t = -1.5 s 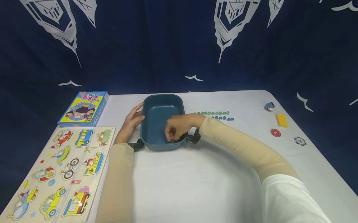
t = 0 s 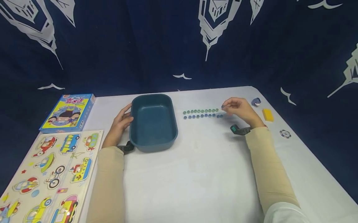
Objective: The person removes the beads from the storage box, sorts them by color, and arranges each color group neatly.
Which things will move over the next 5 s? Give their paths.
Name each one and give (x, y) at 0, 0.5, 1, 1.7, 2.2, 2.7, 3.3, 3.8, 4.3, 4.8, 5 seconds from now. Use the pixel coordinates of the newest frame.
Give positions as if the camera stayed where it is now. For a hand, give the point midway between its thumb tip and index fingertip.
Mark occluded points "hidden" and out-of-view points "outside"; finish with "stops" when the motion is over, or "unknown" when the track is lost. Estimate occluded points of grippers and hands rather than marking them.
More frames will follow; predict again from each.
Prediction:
blue glass bead: (223, 107) (226, 113) stops
blue glass bead: hidden hidden hidden hidden hidden hidden hidden (144, 140) (162, 111) (205, 96) (221, 95)
right hand: (227, 108) (232, 113) (230, 113) (194, 113) (160, 128) (152, 142) (150, 146) (148, 140) (167, 113) (210, 95) (226, 95)

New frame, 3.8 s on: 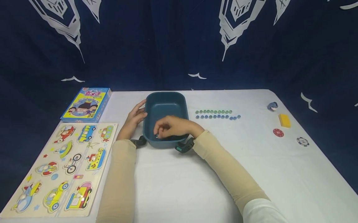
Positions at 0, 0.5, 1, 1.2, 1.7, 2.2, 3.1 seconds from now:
blue glass bead: (157, 136) (177, 109) (221, 96) (237, 97) (243, 114) stops
right hand: (161, 137) (182, 111) (227, 96) (243, 96) (250, 111) (249, 117) (248, 117)

